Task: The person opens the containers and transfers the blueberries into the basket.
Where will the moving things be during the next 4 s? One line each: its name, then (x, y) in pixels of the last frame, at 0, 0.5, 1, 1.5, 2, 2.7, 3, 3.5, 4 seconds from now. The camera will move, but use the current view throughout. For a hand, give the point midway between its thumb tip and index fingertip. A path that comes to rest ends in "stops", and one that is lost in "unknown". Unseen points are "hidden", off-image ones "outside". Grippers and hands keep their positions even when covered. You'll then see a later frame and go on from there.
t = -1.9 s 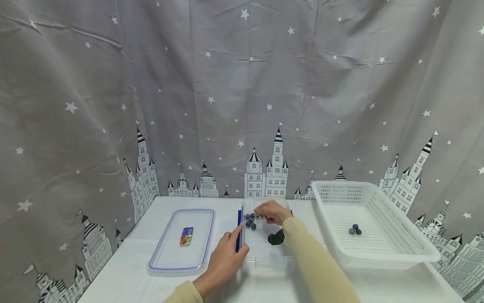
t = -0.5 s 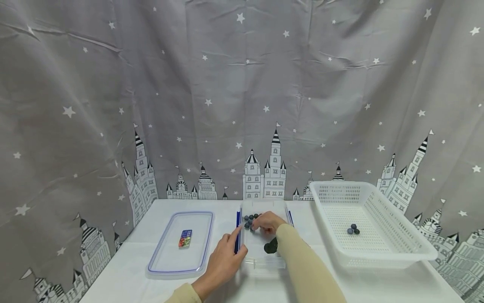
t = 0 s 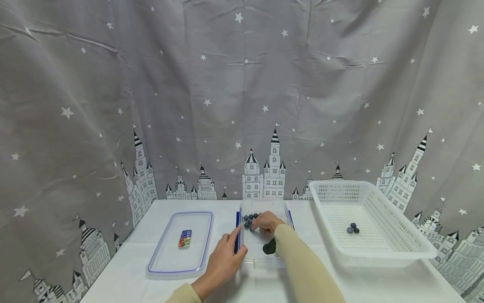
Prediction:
blueberry: (252, 229) (252, 229) (250, 223) (251, 214) (257, 203) (279, 191) (292, 187) (312, 185) (330, 196)
right hand: (244, 227) (245, 227) (244, 222) (243, 212) (248, 203) (271, 191) (284, 187) (304, 185) (323, 198)

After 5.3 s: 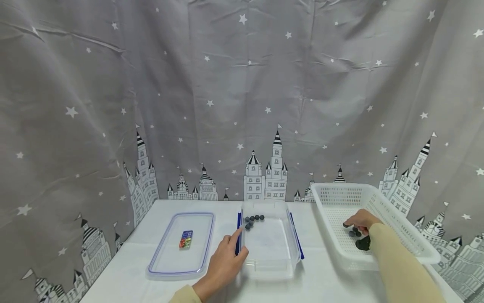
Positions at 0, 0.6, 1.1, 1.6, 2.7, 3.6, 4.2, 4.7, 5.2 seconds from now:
right hand: (342, 224) (326, 210) (299, 195) (277, 197) (248, 208) (245, 220) (245, 223) stops

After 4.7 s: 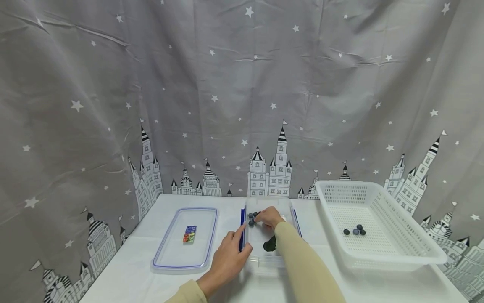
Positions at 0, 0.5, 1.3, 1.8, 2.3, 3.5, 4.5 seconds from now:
blueberry: (255, 221) (255, 220) (259, 207) (274, 193) (298, 187) (338, 210) (352, 227)
right hand: (248, 221) (248, 221) (251, 206) (265, 192) (290, 186) (329, 211) (347, 227)

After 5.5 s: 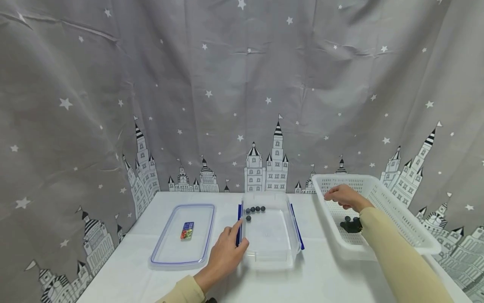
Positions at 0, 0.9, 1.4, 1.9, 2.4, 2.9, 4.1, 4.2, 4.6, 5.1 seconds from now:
right hand: (315, 198) (289, 189) (268, 190) (252, 195) (245, 204) (243, 213) (240, 218) (240, 218) (241, 219) (244, 213)

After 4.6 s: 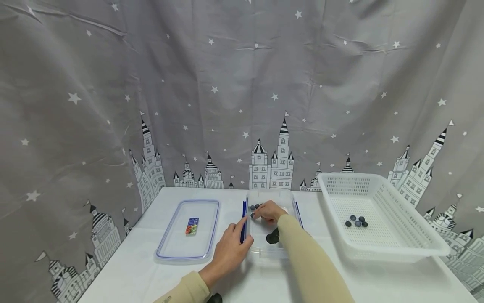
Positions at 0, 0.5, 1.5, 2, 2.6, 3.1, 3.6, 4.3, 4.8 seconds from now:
blueberry: (253, 215) (256, 209) (277, 190) (299, 183) (325, 183) (340, 196) (345, 208) (350, 215) (350, 219)
right hand: (245, 216) (249, 210) (269, 190) (291, 184) (317, 183) (331, 197) (341, 210) (345, 215) (344, 215)

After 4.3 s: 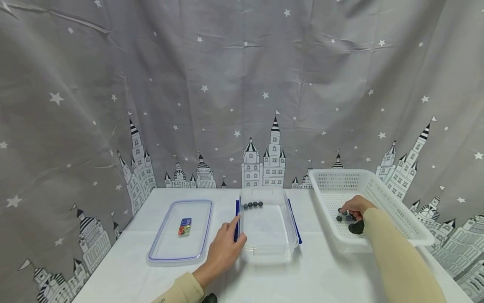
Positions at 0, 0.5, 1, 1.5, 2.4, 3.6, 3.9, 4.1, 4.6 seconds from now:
right hand: (336, 211) (335, 210) (315, 195) (298, 185) (262, 188) (247, 199) (249, 201) (250, 202) (251, 205)

